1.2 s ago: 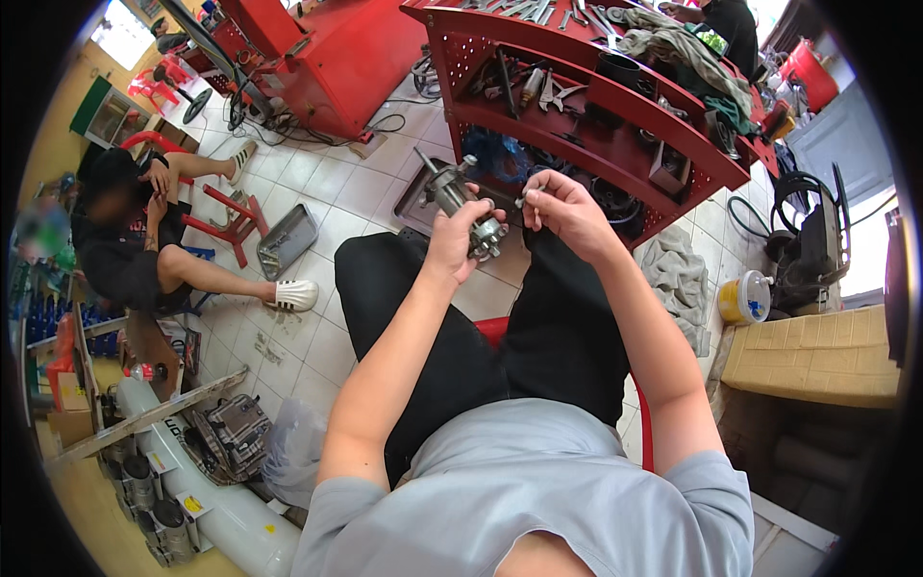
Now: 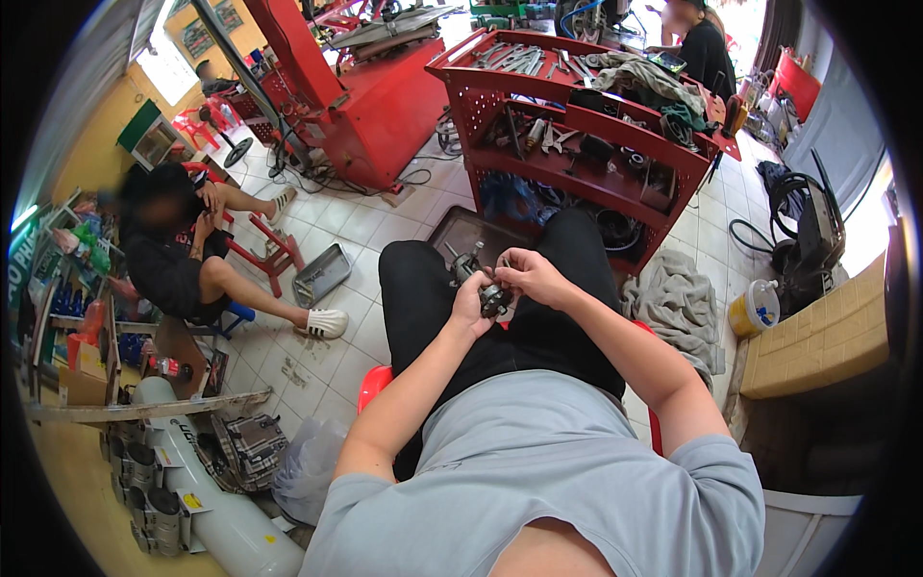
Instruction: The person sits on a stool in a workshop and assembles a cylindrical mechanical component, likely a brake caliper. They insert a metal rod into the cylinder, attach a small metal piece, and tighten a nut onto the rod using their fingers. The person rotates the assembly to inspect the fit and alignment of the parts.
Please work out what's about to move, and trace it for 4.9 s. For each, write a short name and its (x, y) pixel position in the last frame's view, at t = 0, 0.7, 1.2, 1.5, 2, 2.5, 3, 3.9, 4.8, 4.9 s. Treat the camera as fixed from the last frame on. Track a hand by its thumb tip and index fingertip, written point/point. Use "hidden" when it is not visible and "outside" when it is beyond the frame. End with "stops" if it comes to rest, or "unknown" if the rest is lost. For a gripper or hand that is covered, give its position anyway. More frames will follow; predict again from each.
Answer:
cylindrical metal assembly with shaft: (479, 284) (480, 280) (473, 281) (476, 280) (473, 280) (471, 276) (462, 274) (464, 272) (429, 226) (428, 234)
small metal bolt: (498, 274) hidden hidden hidden hidden (490, 261) (486, 263) (490, 261) (476, 202) (476, 212)
left hand: (490, 279)/(491, 271) (492, 269)/(497, 265) (483, 266)/(485, 263) (485, 266)/(490, 266) (485, 264)/(486, 264) (480, 261)/(484, 262) (474, 257)/(473, 256) (475, 253)/(477, 254) (439, 202)/(437, 193) (441, 212)/(436, 200)
right hand: (497, 273)/(500, 275) (503, 274)/(505, 269) (500, 274)/(503, 263) (500, 271)/(502, 263) (500, 271)/(505, 258) (501, 271)/(503, 263) (503, 276)/(494, 264) (506, 280)/(499, 268) (493, 215)/(500, 196) (498, 224)/(504, 206)

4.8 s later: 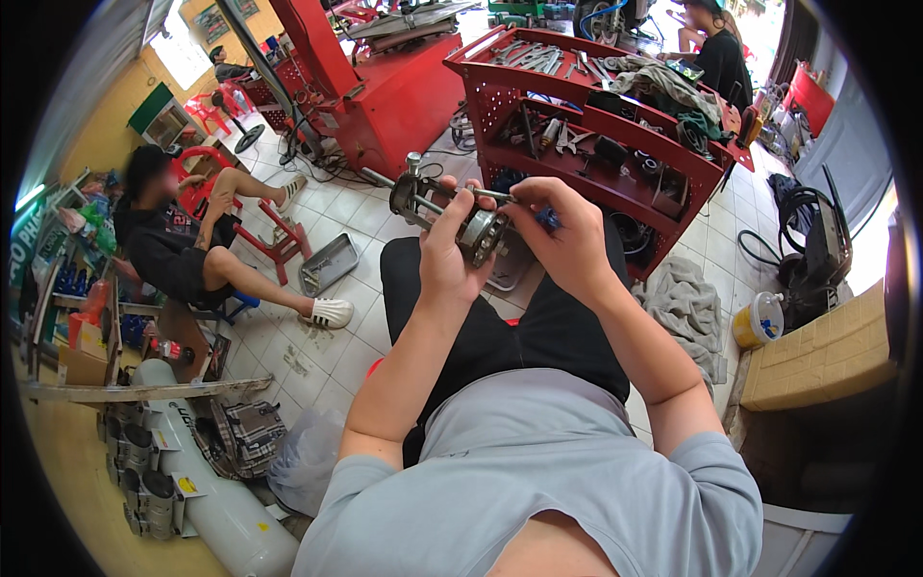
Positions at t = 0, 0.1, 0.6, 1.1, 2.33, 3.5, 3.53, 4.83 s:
cylindrical metal assembly with shaft: (446, 216) (445, 224) (457, 250) (458, 255) (479, 258) (461, 249) stops
small metal bolt: (495, 195) (495, 204) (500, 233) (503, 240) (516, 228) (510, 225) (510, 225) (521, 235)
left hand: (457, 193)/(455, 184) (459, 203)/(454, 191) (471, 230)/(465, 215) (478, 241)/(467, 218) (493, 239)/(494, 226) (481, 232)/(476, 216) (482, 232)/(476, 216) (494, 235)/(483, 221)
right hand: (511, 209)/(519, 190) (516, 218)/(524, 201) (519, 249)/(525, 237) (523, 248)/(537, 235) (544, 227)/(544, 226) (529, 222)/(533, 219) (529, 223)/(533, 219) (536, 242)/(518, 234)

